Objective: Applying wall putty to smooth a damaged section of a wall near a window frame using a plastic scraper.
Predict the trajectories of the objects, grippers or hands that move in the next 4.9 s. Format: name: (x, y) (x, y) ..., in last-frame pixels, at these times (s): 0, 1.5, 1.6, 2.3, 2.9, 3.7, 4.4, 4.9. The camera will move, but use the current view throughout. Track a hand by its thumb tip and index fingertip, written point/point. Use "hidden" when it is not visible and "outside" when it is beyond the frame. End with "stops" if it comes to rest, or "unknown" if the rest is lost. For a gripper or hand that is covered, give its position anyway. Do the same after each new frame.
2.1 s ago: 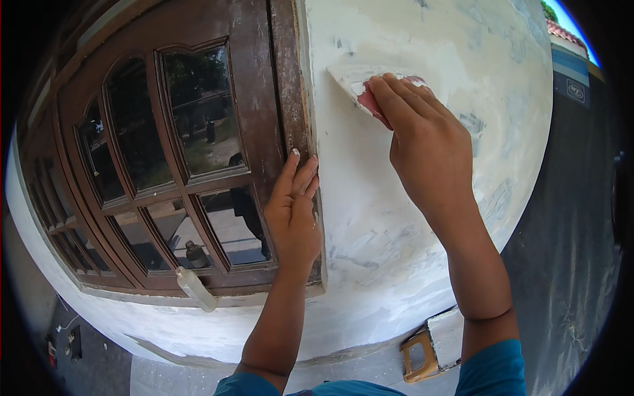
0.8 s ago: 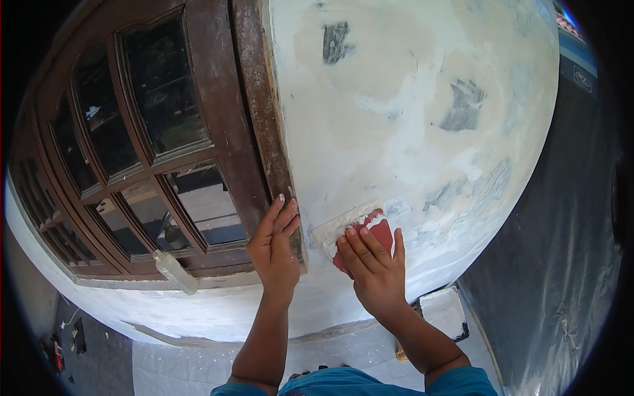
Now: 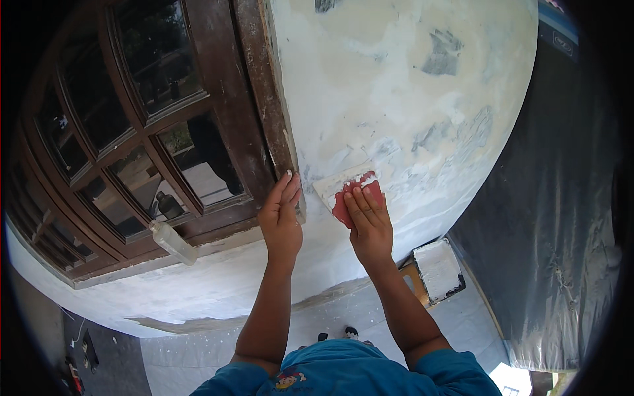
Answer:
red plastic putty scraper: (349, 193) (473, 296) (473, 295) (479, 259) (443, 270) (420, 271) (422, 279) (435, 273)
left hand: (286, 196)/(287, 172) (418, 267)/(418, 264) (419, 265)/(419, 261) (436, 235)/(433, 237) (418, 278)/(415, 288) (413, 280)/(414, 289) stops
right hand: (357, 213)/(348, 193) (480, 301)/(478, 298) (480, 301)/(478, 297) (487, 263)/(483, 261) (447, 270)/(445, 268) (425, 273)/(424, 273) (425, 275)/(423, 276) (440, 269)/(436, 269)

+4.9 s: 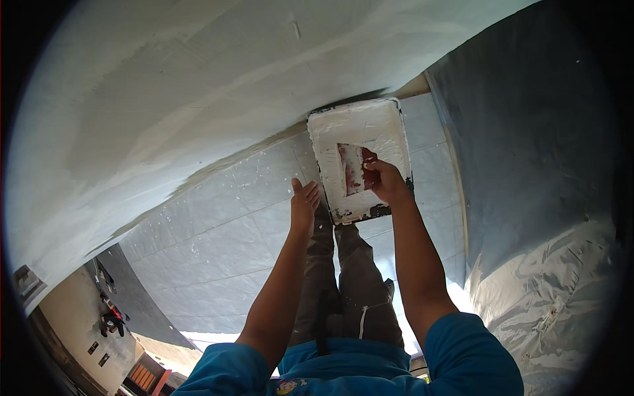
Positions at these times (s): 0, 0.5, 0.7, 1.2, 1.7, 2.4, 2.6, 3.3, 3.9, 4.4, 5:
red plastic putty scraper: (358, 168) (376, 173) (324, 143) hidden hidden hidden hidden hidden hidden hidden hidden
left hand: (291, 179)/(314, 182) (210, 205)/(259, 172) (88, 247)/(125, 172) unknown
right hand: (368, 164)/(363, 161) (394, 184)/(385, 161) (367, 172)/(338, 119) unknown

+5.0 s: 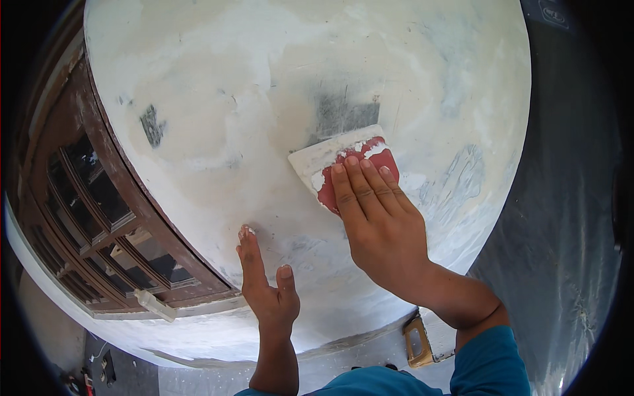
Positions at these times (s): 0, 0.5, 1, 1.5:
red plastic putty scraper: (345, 164) (354, 153) (348, 113) (377, 97)
right hand: (349, 203)/(342, 164) (365, 190)/(359, 149) (361, 147)/(350, 104) (387, 129)/(383, 88)

